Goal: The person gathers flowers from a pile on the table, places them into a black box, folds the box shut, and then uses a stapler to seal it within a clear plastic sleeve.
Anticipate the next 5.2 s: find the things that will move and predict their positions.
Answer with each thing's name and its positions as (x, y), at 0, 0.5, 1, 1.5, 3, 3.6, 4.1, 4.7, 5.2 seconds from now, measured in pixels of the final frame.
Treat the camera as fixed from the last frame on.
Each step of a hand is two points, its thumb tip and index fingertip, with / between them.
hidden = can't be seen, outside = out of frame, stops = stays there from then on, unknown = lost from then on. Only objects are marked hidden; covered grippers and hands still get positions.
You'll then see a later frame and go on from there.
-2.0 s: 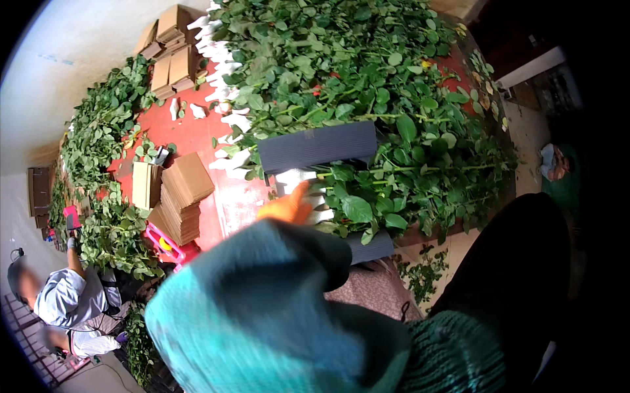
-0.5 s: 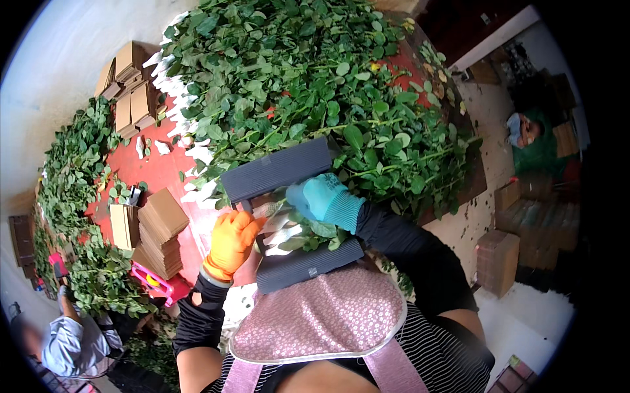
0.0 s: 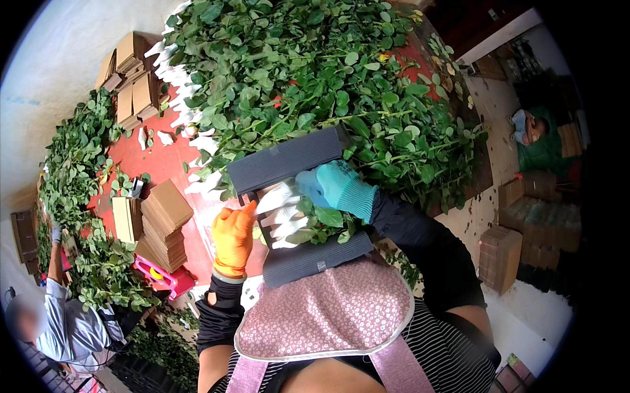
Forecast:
bunch of pale pink roses: (287, 216) (283, 216) (280, 205) (280, 214) (282, 212) (285, 214) stops
white foam bud net: (289, 228) (289, 228) (289, 228) (289, 228) (288, 228) (223, 255) hidden hidden hidden
white foam bud net: (289, 242) (289, 242) (289, 242) (289, 242) (289, 242) (289, 242) (289, 242) (259, 245) hidden
left hand: (249, 217)/(251, 203) (245, 235)/(242, 237) (285, 210)/(289, 197) (263, 228)/(257, 210) (277, 239)/(271, 234) (216, 272)/(214, 274) (256, 261)/(254, 251) (250, 257)/(245, 256) (276, 232)/(273, 212)
right hand: (306, 190)/(303, 182) (314, 202)/(308, 188) (312, 196)/(309, 189) (312, 193)/(307, 188) (322, 222)/(317, 209) (328, 219)/(323, 210) (316, 237)/(321, 228) (318, 233)/(325, 225) (319, 232)/(326, 222)

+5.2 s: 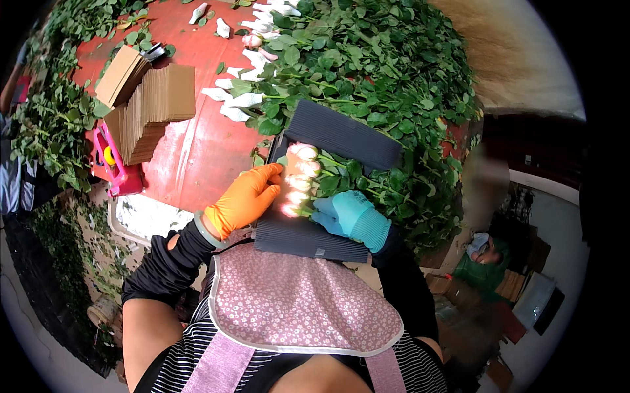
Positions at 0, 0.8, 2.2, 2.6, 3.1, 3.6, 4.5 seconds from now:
bunch of pale pink roses: (300, 180) (303, 181) (299, 178) (295, 177) (289, 174) (294, 178) (297, 177)
left hand: (276, 190)/(283, 170) (276, 181)/(287, 162) (264, 214)/(292, 213) (258, 212)/(289, 217) (263, 213)/(288, 216) (277, 210)/(295, 196) (285, 205)/(296, 195)
right hand: (315, 216)/(324, 210) (317, 216)/(329, 211) (313, 220)/(316, 217) (314, 209)/(314, 203) (303, 206)/(305, 199) (310, 201)/(315, 191) (317, 176)/(322, 173)

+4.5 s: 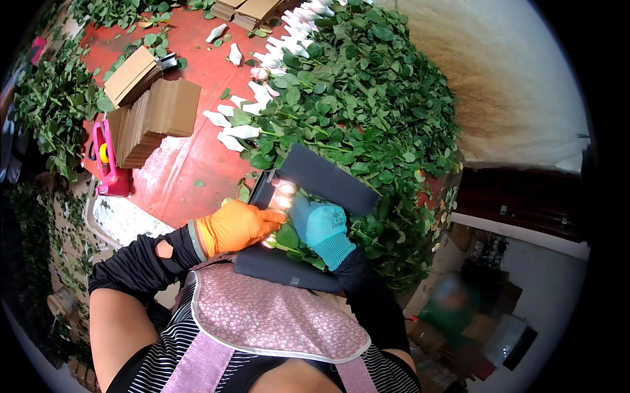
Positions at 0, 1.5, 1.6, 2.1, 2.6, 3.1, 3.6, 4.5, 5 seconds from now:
brown cardboard divider: (179, 107) (179, 107) (179, 107) (178, 105) (178, 104) (283, 213) (276, 209) (280, 204) (285, 202)
left hand: (264, 235)/(276, 227) (279, 225)/(294, 209) (279, 225)/(295, 208) (195, 113)/(174, 94) (168, 118)/(176, 113) (265, 228)/(271, 210) (268, 225)/(295, 194) (264, 220)/(284, 193) (264, 223)/(283, 195)
right hand: (297, 213)/(302, 210) (309, 208)/(313, 204) (310, 208)/(314, 204) (323, 221)/(328, 203) (315, 226)/(326, 202) (294, 211)/(291, 224) (288, 203)/(284, 216) (281, 281)/(284, 262) (289, 262)/(289, 248)

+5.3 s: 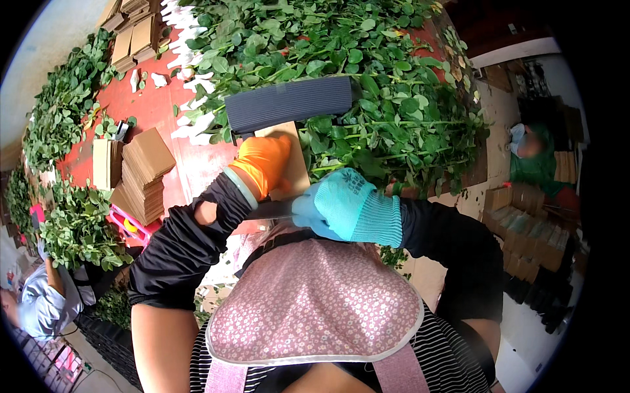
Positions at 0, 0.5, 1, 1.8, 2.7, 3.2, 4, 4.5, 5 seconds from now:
black corrugated wrapper with clear plastic sleeve: (295, 157) (295, 150) (296, 152) (291, 147) (298, 150) (282, 152) (289, 164) stops
brown cardboard divider: (283, 157) (279, 149) (273, 139) (273, 139) (273, 139) (273, 139) hidden hidden hidden
left hand: (281, 189)/(275, 154) (267, 165)/(269, 160) (287, 202)/(279, 179) (274, 197)/(268, 169) (285, 196)/(280, 168) (287, 182)/(282, 146) (296, 156)/(286, 137) (291, 182)/(286, 151) (275, 170)/(259, 184)
right hand: (307, 222)/(311, 215) (294, 159)/(302, 149) (292, 156)/(301, 147) (378, 164)/(366, 167) (307, 178)/(296, 165) (301, 142)/(281, 105) (288, 139)/(299, 126) (311, 173)/(310, 171) (314, 175)/(313, 172)

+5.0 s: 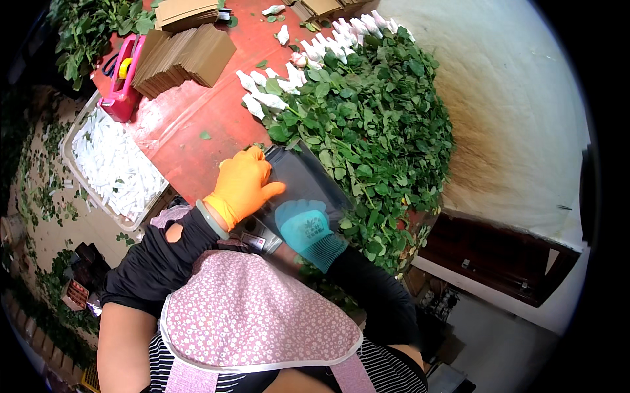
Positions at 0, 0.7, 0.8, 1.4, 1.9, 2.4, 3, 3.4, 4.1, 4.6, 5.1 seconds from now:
left hand: (280, 188)/(257, 183) (267, 190)/(253, 183) (268, 189)/(254, 183) (259, 178)/(245, 180) (252, 179)/(245, 182) (257, 178)/(248, 182) (242, 183)/(239, 182) (180, 169)/(179, 175) (194, 191)/(188, 196) (201, 190)/(197, 195) (179, 179)/(178, 183)
right hand: (286, 218)/(287, 215) (281, 224)/(293, 213) (273, 247)/(291, 227) (262, 224)/(278, 191) (256, 215)/(267, 187) (252, 220)/(269, 188) (252, 219)/(268, 189) (257, 227)/(270, 199) (265, 227)/(279, 202) (272, 230)/(284, 207) (249, 223)/(266, 196)

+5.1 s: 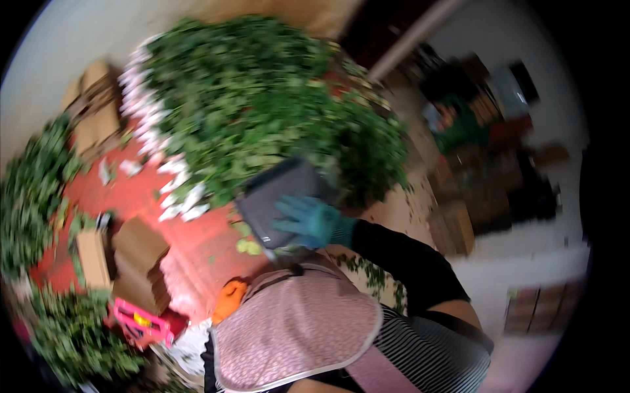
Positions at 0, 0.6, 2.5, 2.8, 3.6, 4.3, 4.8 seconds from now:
grey and black stapler: (103, 221) (103, 221) (103, 221) (106, 210) (118, 174) (221, 244) (227, 272)
left hand: (244, 287)/(246, 289) (248, 292)/(249, 294) (195, 279)/(191, 280) (106, 213)/(102, 217) (124, 181)/(111, 177) (235, 262)/(205, 243) (240, 288)/(235, 262)
right hand: (296, 243)/(277, 223) (256, 238)/(242, 218) (300, 238)/(281, 217) (303, 231)/(281, 221) (301, 235)/(281, 222) (296, 236)/(275, 216) (289, 239)/(270, 218)

